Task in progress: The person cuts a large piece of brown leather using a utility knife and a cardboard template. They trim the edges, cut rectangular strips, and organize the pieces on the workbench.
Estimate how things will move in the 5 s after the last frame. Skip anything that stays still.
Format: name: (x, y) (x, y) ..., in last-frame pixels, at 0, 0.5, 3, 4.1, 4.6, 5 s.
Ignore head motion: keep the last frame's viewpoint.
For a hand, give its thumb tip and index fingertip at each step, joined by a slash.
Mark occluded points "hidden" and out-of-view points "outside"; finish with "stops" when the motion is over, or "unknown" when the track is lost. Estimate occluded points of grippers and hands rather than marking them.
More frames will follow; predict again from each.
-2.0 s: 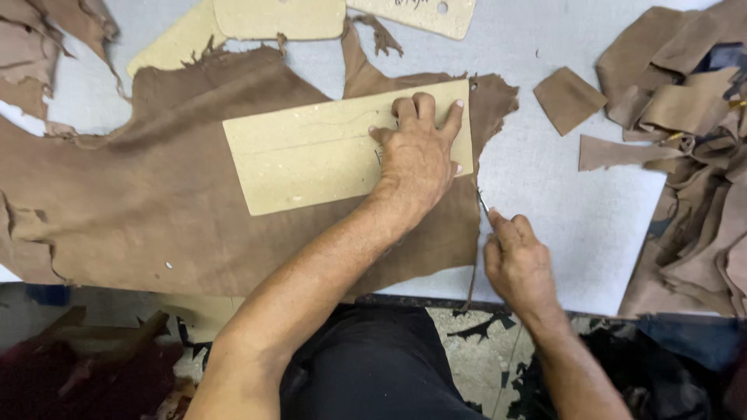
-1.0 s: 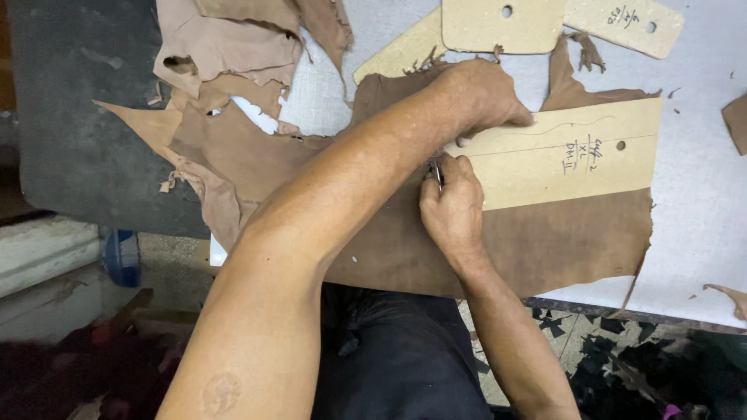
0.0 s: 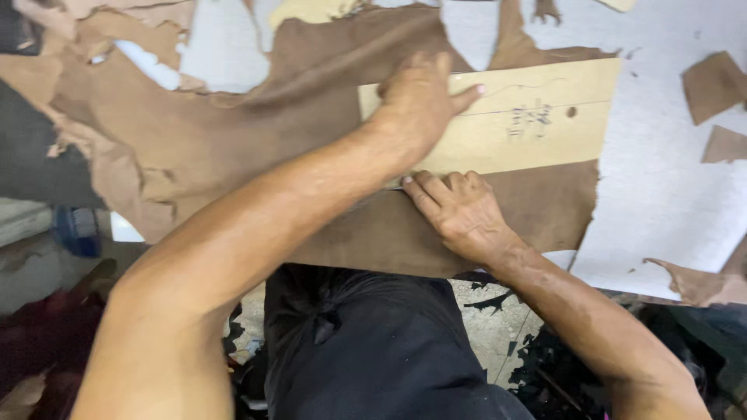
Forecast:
metal utility knife: (400, 188) (593, 169) hidden (516, 238) (539, 241) (571, 244)
long wide cardboard template: (490, 123) (490, 123) outside (455, 178) (474, 184) (467, 186)
large brown leather hide: (268, 146) (268, 146) (282, 135) (279, 124) stops
rectangular brown leather panel: hidden hidden outside (545, 3) stops
left hand: (411, 106)/(480, 81) (415, 167)/(442, 85) (373, 181)/(335, 127) (346, 222)/(328, 180) (359, 222)/(343, 179) (364, 226)/(343, 180)
right hand: (446, 206)/(420, 179) (623, 192)/(610, 171) outside (523, 236)/(538, 217) (535, 234)/(550, 217) (554, 233)/(568, 218)

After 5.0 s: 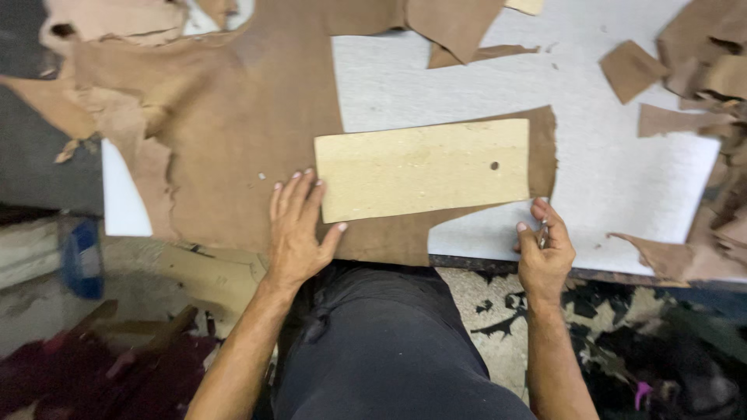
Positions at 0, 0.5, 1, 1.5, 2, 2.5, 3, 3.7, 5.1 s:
metal utility knife: (543, 232) (525, 220) (539, 226) (551, 232) (349, 133) (502, 129) (519, 147) (474, 234) (354, 223)
left hand: (342, 225)/(319, 182) (366, 217)/(353, 180) (378, 210)/(369, 179) (384, 213)/(381, 174) (423, 204)/(385, 160) (405, 210)/(373, 160) (499, 200)/(500, 139) (420, 154)/(415, 143) (349, 164)/(417, 145)
right hand: (526, 224)/(536, 208) (524, 214)/(527, 200) (527, 221)/(539, 201) (534, 221)/(545, 201) (381, 145)/(356, 128) (536, 159)/(511, 126) (527, 171)/(526, 144) (471, 254)/(475, 231) (386, 244)/(364, 219)

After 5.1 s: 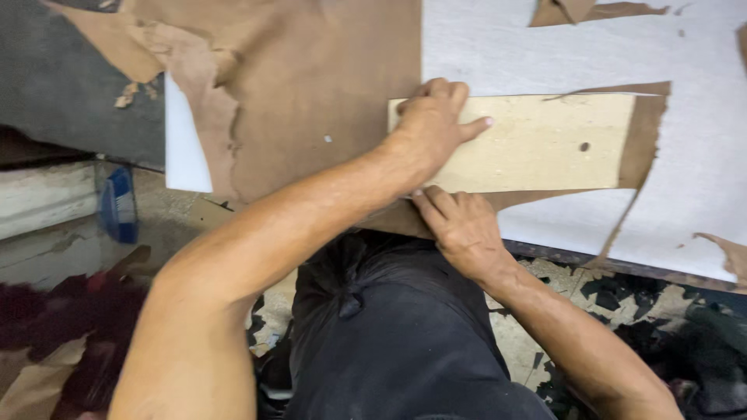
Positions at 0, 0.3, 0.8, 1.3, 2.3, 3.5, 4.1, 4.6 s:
metal utility knife: (409, 196) (588, 190) (568, 191) (593, 179) (632, 249) (595, 130) outside (722, 184)
long wide cardboard template: (511, 144) (511, 144) (483, 131) (274, 43) stops
rectangular brown leather panel: (572, 8) (572, 8) (572, 8) (572, 8) outside (508, 126) outside outside
rectangular brown leather panel: hidden hidden (521, 166) (471, 146) (559, 150) (497, 152) outside hidden
left hand: (411, 131)/(488, 116) (391, 131)/(466, 124) (381, 170)/(378, 97) (397, 156)/(407, 76) outside (416, 107)/(385, 95) outside (492, 148)/(484, 134)
right hand: (440, 221)/(420, 193) (630, 202)/(593, 184) (568, 200)/(574, 184) (563, 172)/(582, 175) (605, 228)/(621, 208) (595, 151)/(609, 140) outside (705, 213)/(739, 184)

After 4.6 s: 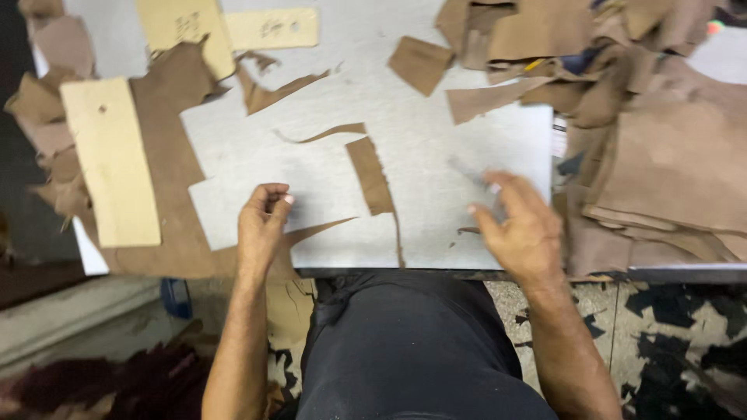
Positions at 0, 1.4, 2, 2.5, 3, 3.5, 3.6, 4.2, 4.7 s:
metal utility knife: (476, 177) (360, 127) (440, 67) (408, 148) (293, 221) (390, 143) (421, 184) (450, 218) (466, 103)
leather offcut with thin tails: (369, 175) (352, 147) (385, 91) (375, 104) (369, 106) (403, 130) (434, 173) (462, 200) (512, 88)
left hand: (292, 197)/(289, 187) (405, 252)/(421, 222) (343, 187)/(340, 188) (333, 197)/(326, 188) (329, 199)/(318, 195) (328, 200)/(323, 199) (326, 201)/(323, 202) (349, 231)/(345, 212) (218, 223)/(195, 208)
right hand: (474, 207)/(493, 173) (427, 131)/(436, 130) (482, 60)/(477, 50) (464, 152)/(459, 126) (372, 225)/(358, 205) (470, 142)/(443, 129) (515, 206)/(487, 176) (541, 253)/(523, 235) (471, 167)/(466, 147)

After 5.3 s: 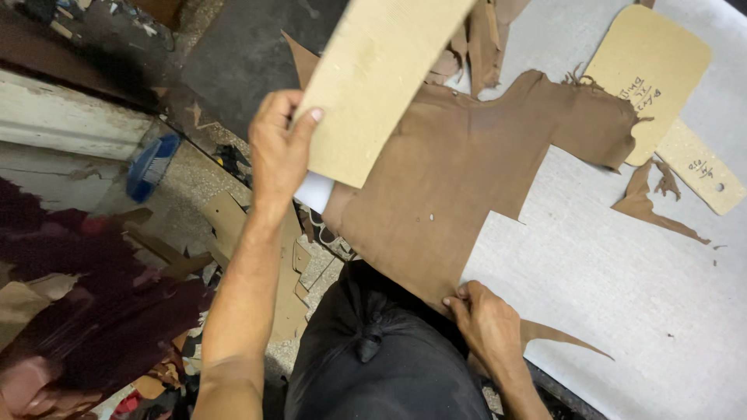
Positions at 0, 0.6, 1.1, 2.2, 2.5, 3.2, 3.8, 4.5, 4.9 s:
long wide cardboard template: (376, 72) outside stops
large brown leather hide: (449, 181) (336, 274) outside hidden hidden hidden hidden hidden hidden
jagged triangular leather scrap: (642, 204) (642, 204) (642, 204) (642, 204) (624, 198) (548, 97) stops
short brown leather strip: hidden hidden hidden hidden hidden (635, 303) (644, 293) (603, 271) (586, 269)
small tan leather piece: hidden hidden hidden hidden outside outside (636, 309) (619, 287) (626, 289)
long brown leather strip: hidden hidden hidden hidden hidden hidden (691, 340) (611, 345) (646, 358)
black leather scrap: hidden hidden hidden outside outside (734, 306) (723, 304) stops
left hand: (320, 114)/(312, 106) (353, 266)/(363, 240) outside (565, 234)/(576, 220) (593, 193)/(586, 182) (510, 110)/(517, 86) (613, 294)/(604, 278) (569, 250)/(572, 235) (615, 288)/(624, 262)
right hand: (448, 300)/(464, 295) (482, 218)/(478, 208) (397, 202)/(397, 197) (559, 338)/(557, 331) outside (690, 349)/(707, 332) (656, 347)/(655, 341) (652, 343)/(667, 343) outside

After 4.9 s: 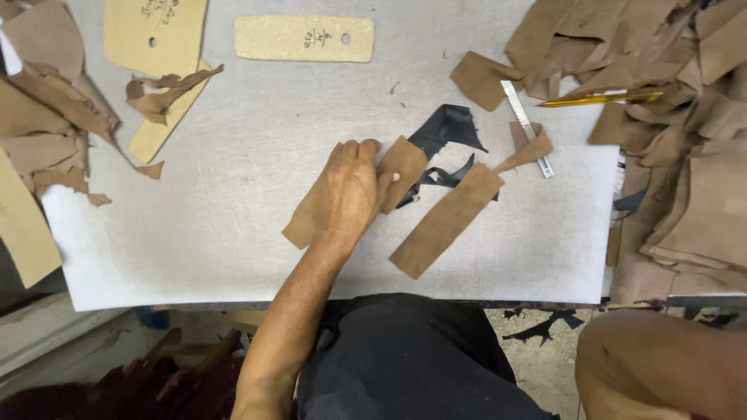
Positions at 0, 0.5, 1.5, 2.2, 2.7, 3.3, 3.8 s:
small tan leather piece: (402, 170) (405, 174) (389, 239) (412, 178) (414, 159) (422, 163) (427, 161)
long brown leather strip: (447, 220) (447, 220) (434, 227) (433, 252) stops
left hand: (393, 177)/(376, 152) (397, 178)/(381, 175) (382, 225)/(388, 219) (386, 179)/(374, 174) (397, 176)/(373, 167) (402, 175)/(379, 170) (404, 177)/(387, 158)
right hand: (637, 417)/(679, 403) outside/(630, 402) (460, 196)/(465, 183) (449, 189)/(456, 172) (433, 192)/(446, 166) (445, 181)/(450, 158) (449, 185)/(455, 165)

